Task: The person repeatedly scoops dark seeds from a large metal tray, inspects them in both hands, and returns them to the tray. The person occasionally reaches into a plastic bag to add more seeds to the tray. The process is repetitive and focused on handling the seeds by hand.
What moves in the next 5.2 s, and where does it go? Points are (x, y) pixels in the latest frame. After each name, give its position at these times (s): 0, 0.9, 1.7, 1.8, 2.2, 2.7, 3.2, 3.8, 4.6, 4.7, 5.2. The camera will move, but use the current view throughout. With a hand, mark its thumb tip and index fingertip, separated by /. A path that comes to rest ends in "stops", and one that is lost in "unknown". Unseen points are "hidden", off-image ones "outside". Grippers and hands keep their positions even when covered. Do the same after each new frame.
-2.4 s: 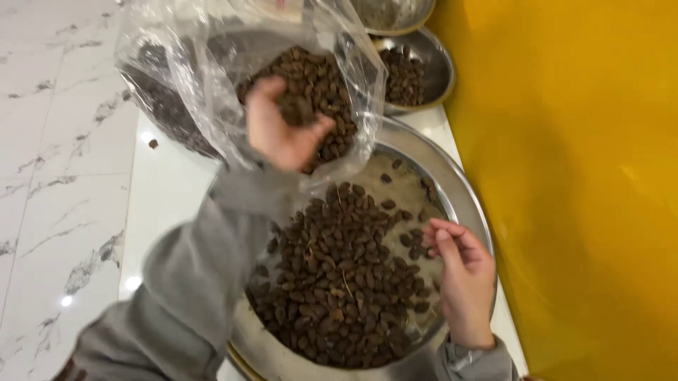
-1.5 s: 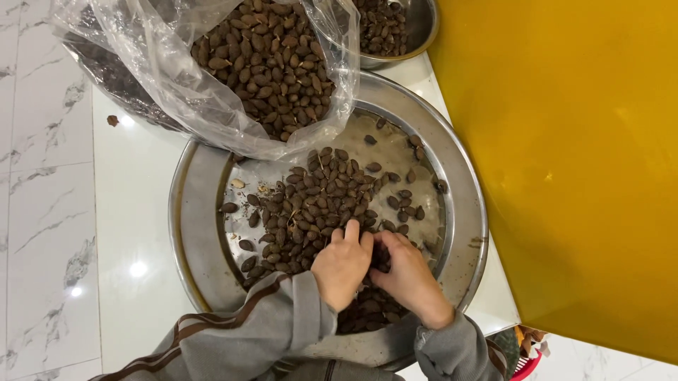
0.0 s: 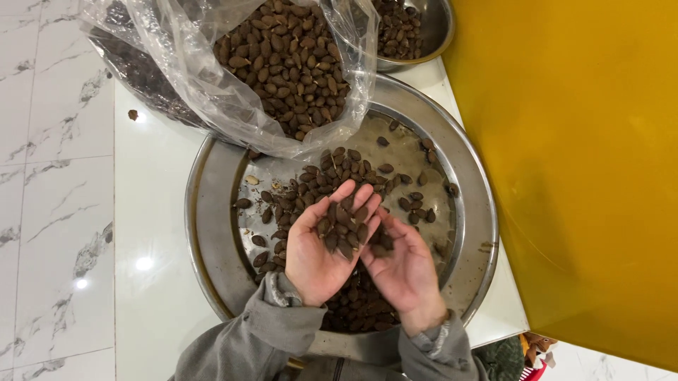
handful of dark brown seeds: (344, 226) (351, 233) (367, 243) (364, 242) (375, 195) hidden hidden hidden hidden hidden hidden
handful of dark brown seeds: hidden hidden hidden hidden hidden hidden (385, 279) (379, 276) (370, 248) stops
left hand: (327, 201)/(353, 182) (325, 210)/(359, 190) (326, 222)/(371, 190) (313, 215)/(356, 190) (285, 192)/(301, 189) (311, 212)/(317, 195) (367, 314)/(375, 260) (358, 308)/(369, 259) (335, 224)/(363, 222) (333, 220)/(363, 219) (336, 220)/(369, 217)
right hand: (399, 221)/(384, 211) (381, 219)/(372, 221) (380, 219)/(374, 214) (380, 218)/(370, 207) (386, 174)/(376, 158) (377, 89)/(360, 72) (397, 303)/(387, 255) (374, 293)/(372, 260) (414, 235)/(387, 224) (418, 233)/(392, 220) (431, 227)/(397, 211)

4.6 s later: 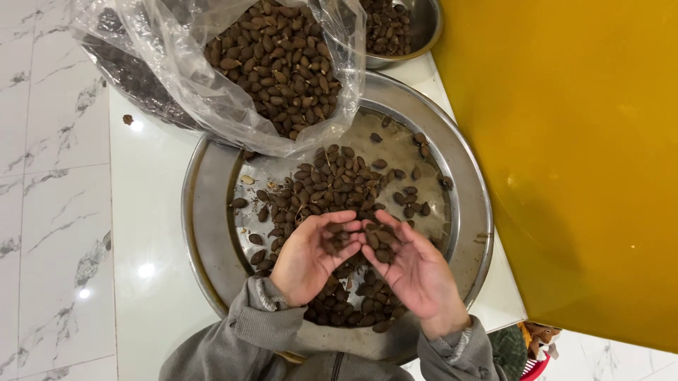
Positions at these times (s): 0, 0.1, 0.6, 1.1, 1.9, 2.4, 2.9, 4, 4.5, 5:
handful of dark brown seeds: (362, 240) (361, 240) (363, 236) (352, 240) (343, 238) (345, 237) (346, 242) hidden hidden hidden
left hand: (327, 218)/(355, 215) (325, 213)/(355, 212) (327, 214)/(360, 210) (333, 217)/(364, 209) (328, 215)/(359, 205) (315, 213)/(350, 198) (312, 214)/(344, 199) (289, 212)/(289, 192) (322, 208)/(314, 170) (330, 210)/(320, 166)
right hand: (405, 225)/(379, 216) (409, 224)/(383, 212) (420, 216)/(387, 203) (432, 223)/(380, 198) (374, 231)/(376, 203) (388, 220)/(361, 204) (380, 224)/(358, 210) outside (368, 189)/(358, 164) (341, 199)/(338, 170)

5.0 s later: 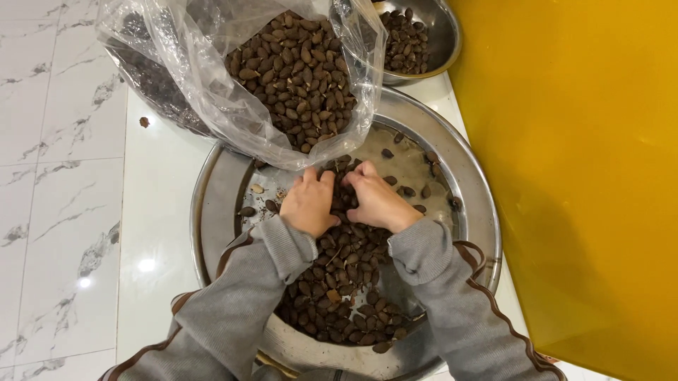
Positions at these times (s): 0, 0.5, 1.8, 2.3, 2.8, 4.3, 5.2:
handful of dark brown seeds: (342, 197) (349, 209) (364, 237) (356, 244) (351, 246) hidden hidden
left hand: (337, 225)/(330, 180) (348, 219)/(357, 188) (336, 212)/(361, 193) (340, 216)/(366, 199) (341, 218)/(359, 209) (404, 218)/(403, 177) (395, 192)/(416, 204)
right hand: (349, 216)/(348, 187) (364, 225)/(350, 199) (453, 223)/(418, 193) (463, 237)/(416, 194) (482, 246)/(428, 202) (405, 256)/(432, 213) (411, 251)/(416, 215)

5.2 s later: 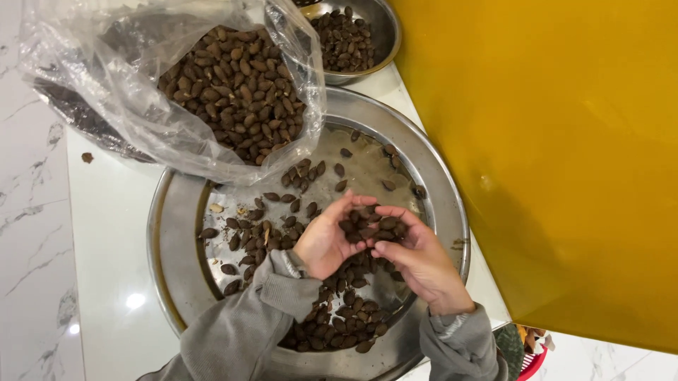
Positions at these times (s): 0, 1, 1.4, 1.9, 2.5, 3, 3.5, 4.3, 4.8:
handful of dark brown seeds: (371, 225) (349, 233) (348, 233) (342, 240) (333, 244) (327, 240) (325, 228) hidden hidden
single dark seed: hidden hidden hidden hidden hidden hidden hidden (419, 193) (382, 30)
left hand: (353, 191)/(376, 199) (314, 203)/(322, 213) (321, 206)/(328, 210) (323, 210)/(330, 211) (324, 217)/(336, 210) (317, 209)/(340, 191) (306, 199)/(332, 186) (214, 71)/(225, 57) (290, 195)/(292, 177)
right hand: (376, 247)/(378, 210) (417, 216)/(380, 201) (416, 231)/(369, 204) (413, 245)/(358, 212) (414, 257)/(356, 215) (344, 237)/(338, 222) (360, 228)/(356, 214) (416, 194)/(416, 186) (388, 45)/(391, 26)

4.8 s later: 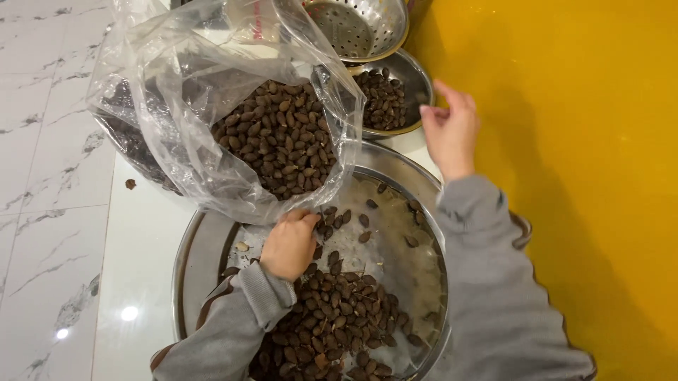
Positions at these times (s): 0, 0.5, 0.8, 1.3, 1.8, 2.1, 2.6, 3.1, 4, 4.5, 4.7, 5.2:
single dark seed: hidden hidden (337, 236) (407, 104) hidden hidden hidden hidden hidden hidden hidden hidden
handful of dark brown seeds: hidden hidden hidden hidden hidden hidden (322, 306) (291, 325) (312, 327) (316, 329) (312, 328) (292, 342)
left hand: (313, 239)/(318, 221) (320, 237)/(318, 213) (323, 238)/(321, 212) (332, 243)/(322, 228) (356, 232)/(348, 206) (374, 260)/(374, 247) (286, 297)/(311, 279) (289, 380)/(281, 298) (284, 309)/(312, 292) (284, 305)/(311, 288) (285, 303)/(309, 289) (282, 301)/(297, 297)
right hand: (426, 113)/(431, 97) (333, 241)/(329, 231) (337, 245)/(338, 237) (409, 118)/(406, 97) (371, 198)/(374, 186) (386, 247)/(387, 232) (380, 310)/(370, 296) (310, 341)/(300, 305) (349, 323)/(331, 298) (370, 308)/(348, 292) (352, 326)/(345, 294) (348, 327)/(344, 293)

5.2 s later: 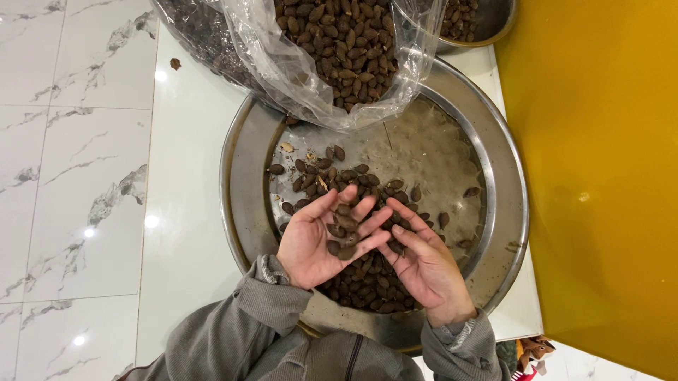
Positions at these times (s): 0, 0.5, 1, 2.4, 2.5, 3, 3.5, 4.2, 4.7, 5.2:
handful of dark brown seeds: (345, 228) (344, 215) (346, 214) (357, 212) (360, 186) hidden hidden hidden hidden hidden
single dark seed: hidden hidden hidden (396, 211) (406, 194) hidden hidden hidden hidden hidden
few dark brown seeds: hidden hidden hidden hidden hidden hidden hidden (397, 205) (414, 208) (416, 201)
left hand: (336, 193)/(355, 188) (323, 184)/(358, 169) (322, 183)/(359, 170) (339, 178)/(368, 173) (342, 156)/(372, 151) outside (375, 177)/(385, 160) (362, 220)/(373, 182) (373, 219)/(377, 192) (372, 210)/(374, 195)
right hand: (395, 229)/(391, 200) (396, 231)/(398, 200) (361, 247)/(358, 220) (398, 213)/(391, 203) (412, 197)/(405, 186) (516, 1)/(512, 4) (415, 177)/(410, 159) (396, 219)/(393, 204) (418, 207)/(411, 191) (455, 196)/(420, 169)

